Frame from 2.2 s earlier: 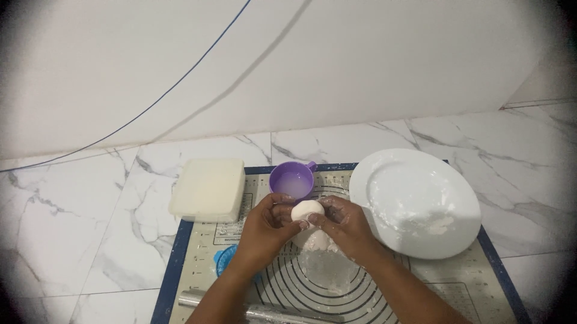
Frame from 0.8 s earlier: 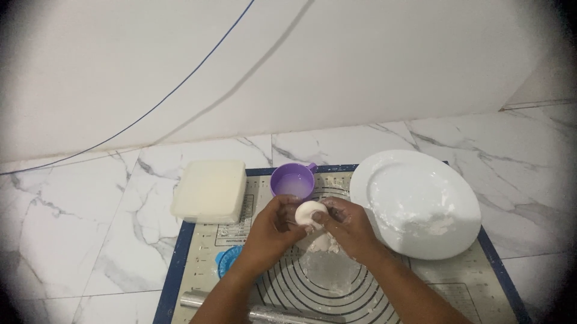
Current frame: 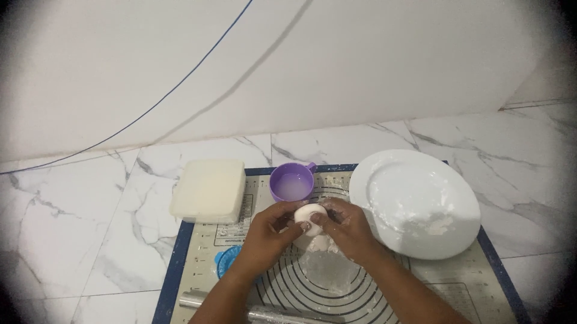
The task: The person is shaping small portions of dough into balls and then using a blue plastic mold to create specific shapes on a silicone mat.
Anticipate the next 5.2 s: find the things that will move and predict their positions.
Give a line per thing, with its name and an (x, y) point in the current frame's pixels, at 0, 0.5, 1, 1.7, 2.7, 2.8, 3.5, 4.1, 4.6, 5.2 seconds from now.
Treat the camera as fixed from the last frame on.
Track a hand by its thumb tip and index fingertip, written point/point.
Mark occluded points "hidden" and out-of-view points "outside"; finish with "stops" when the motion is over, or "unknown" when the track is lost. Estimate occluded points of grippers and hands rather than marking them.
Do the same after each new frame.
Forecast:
small white dough ball: (310, 218) (311, 219) (309, 219) (311, 220) (311, 222) (311, 221) (315, 229) (311, 218) (309, 223) (310, 223)
left hand: (305, 229)/(306, 207) (306, 232)/(301, 200) (303, 231)/(304, 206) (304, 233)/(301, 206) (304, 234)/(302, 200) (304, 233)/(302, 206) (311, 239)/(303, 221) (305, 230)/(301, 201) (304, 229)/(304, 214) (305, 228)/(306, 212)
right hand: (315, 220)/(312, 211) (317, 215)/(313, 210) (314, 222)/(311, 210) (314, 221)/(313, 212) (314, 225)/(310, 215) (314, 223)/(310, 216) (316, 230)/(312, 226) (321, 215)/(317, 211) (318, 219)/(312, 215) (317, 215)/(309, 214)

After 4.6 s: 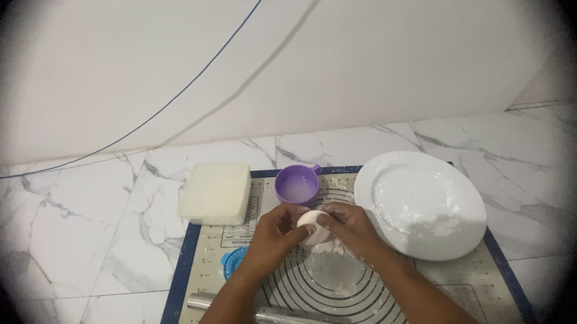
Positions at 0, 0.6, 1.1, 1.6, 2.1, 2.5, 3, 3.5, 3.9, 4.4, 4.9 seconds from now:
small white dough ball: (313, 226) (314, 226) (315, 227) (320, 225) (342, 206) (346, 213) (351, 215) (353, 216) stops
left hand: (308, 231)/(308, 217) (308, 231)/(310, 215) (310, 233)/(310, 220) (310, 231)/(306, 209) (291, 211)/(295, 202) (292, 212)/(297, 203) stops
right hand: (321, 221)/(315, 217) (321, 217)/(313, 216) (317, 224)/(310, 218) (320, 221)/(317, 213) (355, 186)/(339, 178) (355, 187)/(344, 192) (354, 190)/(350, 195) (355, 191)/(351, 198) (356, 185)/(356, 204) (352, 187)/(352, 206) (352, 188)/(354, 207)

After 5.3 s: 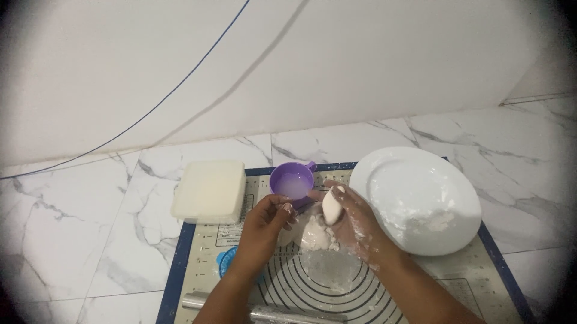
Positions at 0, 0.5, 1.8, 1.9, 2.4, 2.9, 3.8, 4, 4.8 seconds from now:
small white dough ball: (333, 206) (337, 207) (342, 215) (342, 215) (341, 211) (345, 207) (346, 216) stops
right hand: (335, 190)/(326, 181) (345, 188)/(327, 183) (338, 189)/(333, 199) (338, 189)/(333, 200) (341, 183)/(335, 200) (344, 186)/(339, 196) (336, 198)/(333, 198) (335, 199)/(337, 203) (345, 188)/(346, 201)

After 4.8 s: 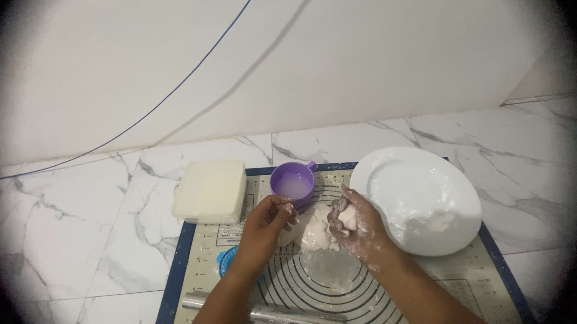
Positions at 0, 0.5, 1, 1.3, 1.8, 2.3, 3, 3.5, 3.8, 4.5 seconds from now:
small white dough ball: (348, 217) (343, 220) (348, 218) (354, 217) (343, 211) (344, 219) (345, 225) (331, 223) (339, 232) (333, 215)
right hand: (346, 189)/(347, 202) (337, 195)/(338, 209) (355, 182)/(342, 210) (355, 182)/(354, 205) (348, 182)/(338, 201) (342, 191)/(340, 210) (336, 191)/(341, 216) (328, 201)/(320, 206) (333, 193)/(335, 215) (330, 195)/(326, 194)

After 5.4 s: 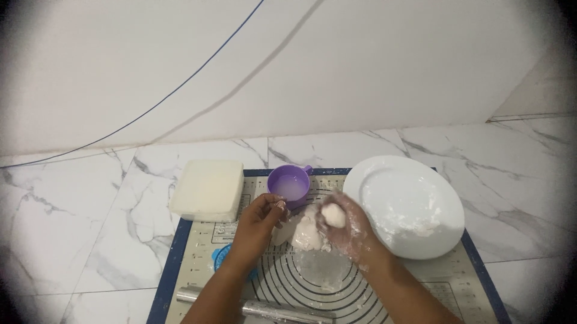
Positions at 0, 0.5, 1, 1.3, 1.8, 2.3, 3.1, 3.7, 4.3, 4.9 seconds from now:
small white dough ball: (334, 215) (339, 218) (335, 226) (325, 232) (298, 214) (296, 217) (298, 219) (298, 220) (303, 213) (303, 217)
left hand: (281, 205)/(286, 203) (282, 204)/(286, 202) (282, 205)/(286, 202) (305, 233)/(316, 223) (296, 222)/(304, 206) (299, 226)/(303, 207) (303, 227)/(306, 209) (301, 226)/(305, 211) stops
right hand: (336, 189)/(330, 203) (341, 186)/(335, 212) (346, 187)/(334, 217) (347, 218)/(317, 211) (302, 232)/(301, 198) (301, 235)/(298, 203) (301, 239)/(301, 205) (299, 238)/(301, 205) (302, 235)/(312, 194) (301, 236)/(302, 201)

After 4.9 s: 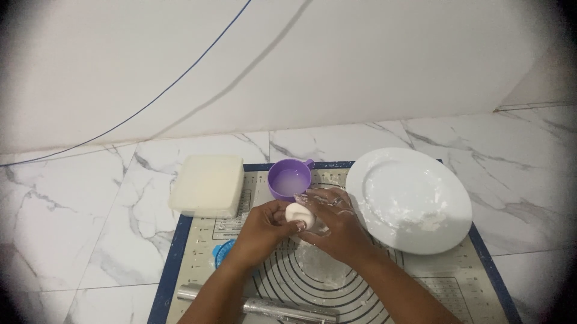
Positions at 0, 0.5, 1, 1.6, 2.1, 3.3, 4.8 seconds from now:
left hand: (300, 228)/(301, 212) (296, 227)/(297, 204) (298, 228)/(296, 203) (301, 231)/(300, 202) (300, 227)/(296, 197) (299, 229)/(287, 188) (301, 232)/(294, 200)
right hand: (299, 235)/(299, 200) (296, 237)/(303, 190) (301, 238)/(298, 200) (302, 235)/(296, 199) (302, 238)/(295, 195) (299, 237)/(302, 201) (291, 253)/(296, 205)

